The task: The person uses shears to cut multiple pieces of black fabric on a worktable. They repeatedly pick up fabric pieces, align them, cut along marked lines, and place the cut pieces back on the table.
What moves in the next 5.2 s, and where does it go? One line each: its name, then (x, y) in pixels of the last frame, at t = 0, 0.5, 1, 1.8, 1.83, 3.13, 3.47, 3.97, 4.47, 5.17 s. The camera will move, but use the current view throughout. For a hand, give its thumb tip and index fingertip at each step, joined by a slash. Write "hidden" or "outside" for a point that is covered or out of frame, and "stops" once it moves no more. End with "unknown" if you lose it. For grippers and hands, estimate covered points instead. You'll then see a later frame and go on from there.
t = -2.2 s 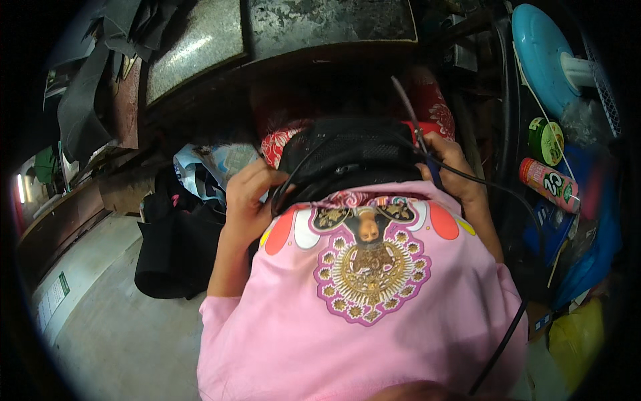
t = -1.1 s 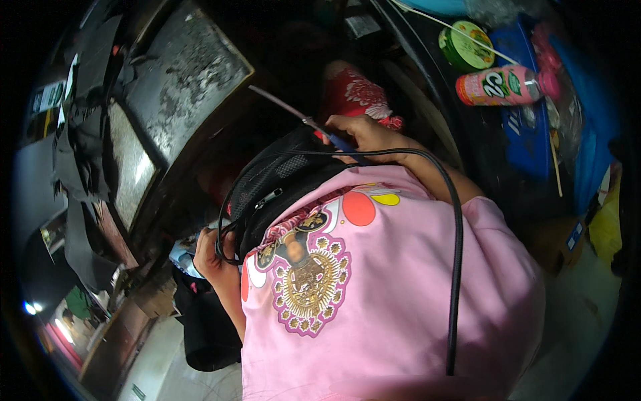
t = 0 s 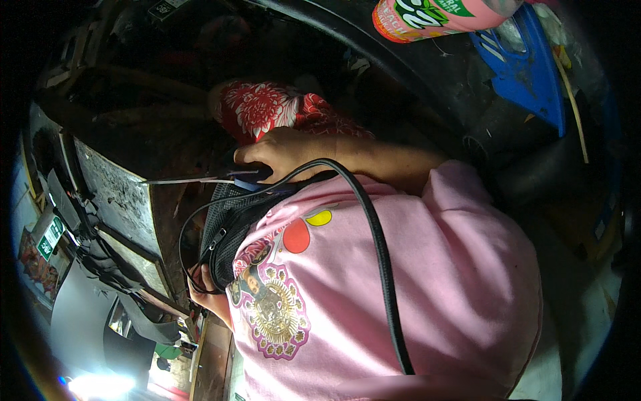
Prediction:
blue-handled shears: (220, 179) (229, 130) (223, 114) (137, 161) (133, 162) (101, 71) (113, 66) (108, 77) (167, 20) (177, 13)
left hand: (202, 266)/(200, 263) (207, 256)/(205, 261) (204, 263)/(198, 263) (173, 292)/(177, 290) (170, 295)/(174, 292) (155, 254)/(157, 246) (231, 298)/(238, 290) (213, 265)/(214, 259) (154, 255)/(150, 239) (185, 232)/(174, 220)
right hand: (260, 185)/(242, 167) (260, 174)/(248, 155) (258, 172)/(238, 155) (172, 212)/(170, 199) (168, 210)/(165, 197) (131, 102)/(116, 91) (142, 95)/(130, 84) (147, 98)/(132, 93) (216, 49)/(196, 38) (230, 43)/(220, 34)

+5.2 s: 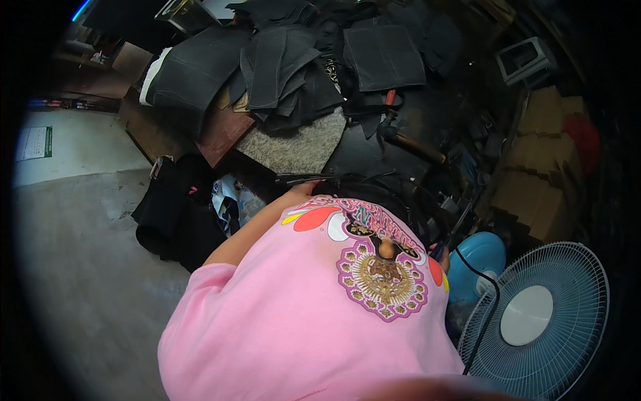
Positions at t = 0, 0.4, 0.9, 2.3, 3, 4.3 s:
blue-handled shears: (453, 231) (449, 222) (450, 215) (423, 104) (424, 148) (415, 122)
small marked black fabric panel: (384, 55) (384, 55) (384, 55) (384, 55) (358, 66) (373, 93)
left hand: (329, 200)/(329, 179) (327, 194)/(329, 179) (321, 189)/(327, 178) (335, 88)/(338, 89) (371, 100)/(374, 85) (363, 100)/(360, 82)
right hand: (426, 254)/(431, 248) (428, 236)/(432, 232) (427, 233)/(433, 225) (435, 113)/(421, 133) (431, 165)/(415, 165) (432, 142)/(409, 158)

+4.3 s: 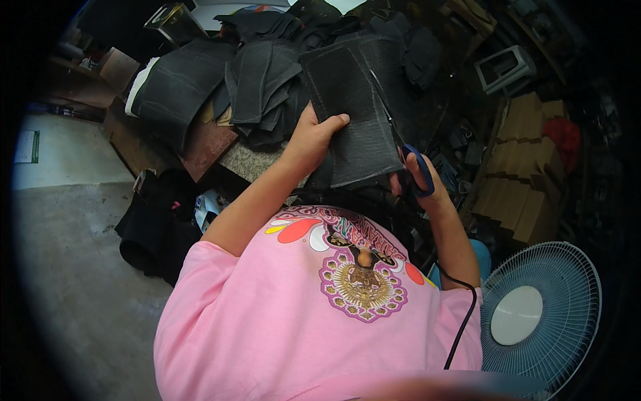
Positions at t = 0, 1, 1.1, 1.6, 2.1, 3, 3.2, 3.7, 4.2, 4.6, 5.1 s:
blue-handled shears: (397, 135) (388, 120) (386, 123) (389, 153) (436, 147) (443, 182) (442, 179) (447, 183) (467, 160) (477, 167) (401, 146)
small marked black fabric panel: (356, 110) (344, 127) (344, 128) (348, 122) (257, 90) (236, 99) stops
large marked black fabric sheet: (180, 88) (180, 88) (180, 88) (180, 88) (180, 88) (180, 88) (180, 88) (159, 68) (333, 30) (288, 32) (285, 75)
left hand: (346, 116)/(344, 99) (348, 141)/(344, 115) (351, 144)/(353, 126) (365, 139)/(366, 126) (257, 84)/(238, 65) (244, 126)/(231, 112) (208, 123)/(207, 119) (143, 74)/(139, 64) outside (299, 53)/(308, 37) (284, 109)/(287, 97)
right hand: (413, 152)/(391, 170) (422, 144)/(385, 163) (422, 147)/(383, 165) (403, 145)/(375, 163) (445, 164)/(422, 169) (440, 193)/(430, 199) (440, 190)/(431, 196) (442, 195)/(434, 200) (461, 178)/(449, 177) (467, 189)/(455, 182) (407, 176)/(401, 172)

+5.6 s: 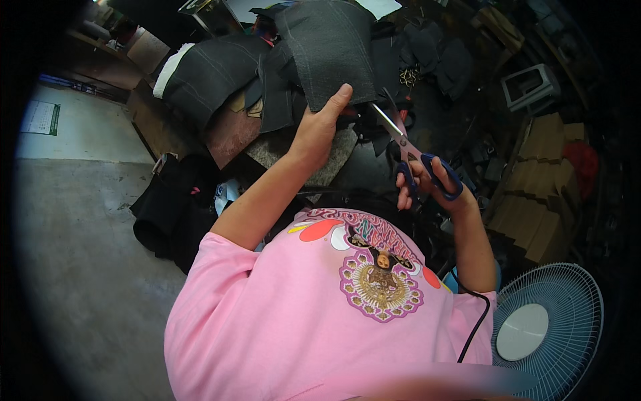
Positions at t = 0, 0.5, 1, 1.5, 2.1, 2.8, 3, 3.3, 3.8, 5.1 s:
blue-handled shears: (405, 143) (437, 162) (441, 191) (443, 189) (444, 190) (442, 184) (443, 184) (441, 190) (441, 189) (394, 156)
large marked black fabric sheet: (330, 52) (327, 63) (323, 108) (345, 131) (345, 131) (345, 131) (345, 131) (345, 131) (345, 131) (352, 100)
left hand: (344, 87)/(348, 82) (319, 91)/(329, 92) (279, 106)/(281, 98) (275, 236)/(276, 228) (285, 231)/(289, 221) (306, 212)/(309, 207) (317, 219)/(316, 209) (325, 221)/(322, 212) (266, 154)/(270, 148) (339, 126)/(314, 112)
right hand: (441, 157)/(402, 182) (437, 175)/(426, 177) (438, 207)/(427, 206) (437, 206)/(426, 206) (437, 205)/(428, 204) (434, 204)/(426, 201) (434, 203)/(426, 200) (435, 204)/(426, 201) (433, 201)/(427, 200) (393, 166)/(401, 178)

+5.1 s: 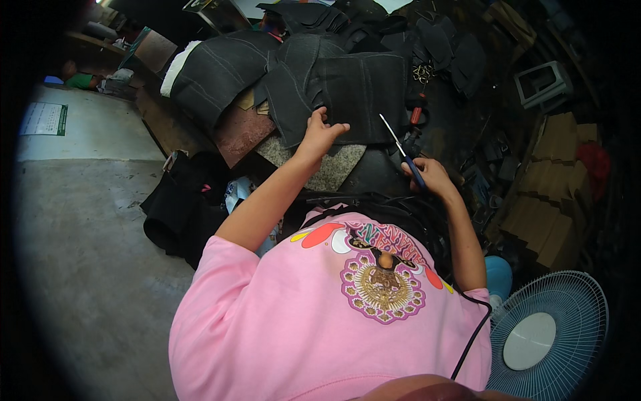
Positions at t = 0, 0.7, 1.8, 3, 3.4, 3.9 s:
blue-handled shears: (404, 154) (403, 154) (419, 155) (410, 140) (413, 134) (419, 131)
large marked black fabric sheet: (361, 97) (376, 93) (356, 80) (372, 93) (383, 102) (387, 106)
left hand: (348, 124)/(323, 110) (359, 124)/(346, 95) (343, 107)/(340, 86) (372, 137)/(375, 115) (381, 145)/(390, 129) (377, 153)/(387, 138)
right hand: (402, 164)/(411, 177) (401, 163)/(409, 177) (422, 175)/(420, 176) (425, 152)/(410, 172) (427, 146)/(408, 165) (434, 149)/(416, 163)

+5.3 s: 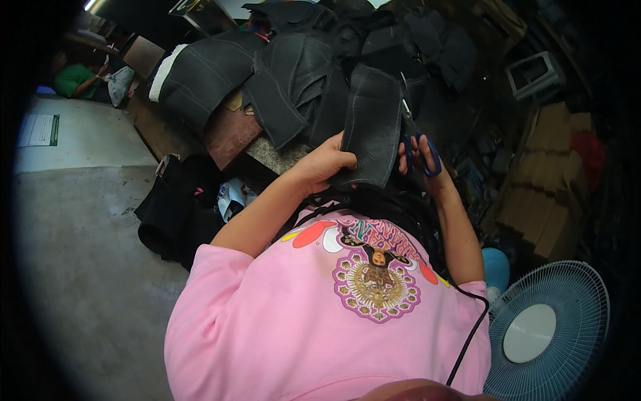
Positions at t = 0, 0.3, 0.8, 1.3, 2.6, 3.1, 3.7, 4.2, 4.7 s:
blue-handled shears: (410, 120) (407, 125) (427, 118) (462, 132) (410, 149) (404, 137) (399, 135) (395, 129) (392, 134)
large marked black fabric sheet: (401, 105) (403, 109) (402, 104) (402, 104) (334, 79) (345, 84) (356, 91) (362, 101) (357, 100)
narrow black fabric piece: (371, 125) (368, 125) (321, 92) (260, 67) (257, 75) stops
left hand: (356, 165)/(370, 144) (351, 164)/(366, 145) (314, 125)/(311, 110) (273, 71)/(233, 47) (328, 101)/(331, 98) (350, 105)/(353, 106) (362, 115)/(367, 111) (365, 132)/(373, 125) (354, 130)/(364, 120)
right hand: (420, 134)/(403, 153) (419, 133)/(403, 153) (432, 131)/(420, 146) (444, 144)/(458, 150) (417, 166)/(414, 175) (415, 154)/(400, 164) (413, 147)/(402, 166) (408, 141)/(399, 163) (407, 150)/(396, 164)

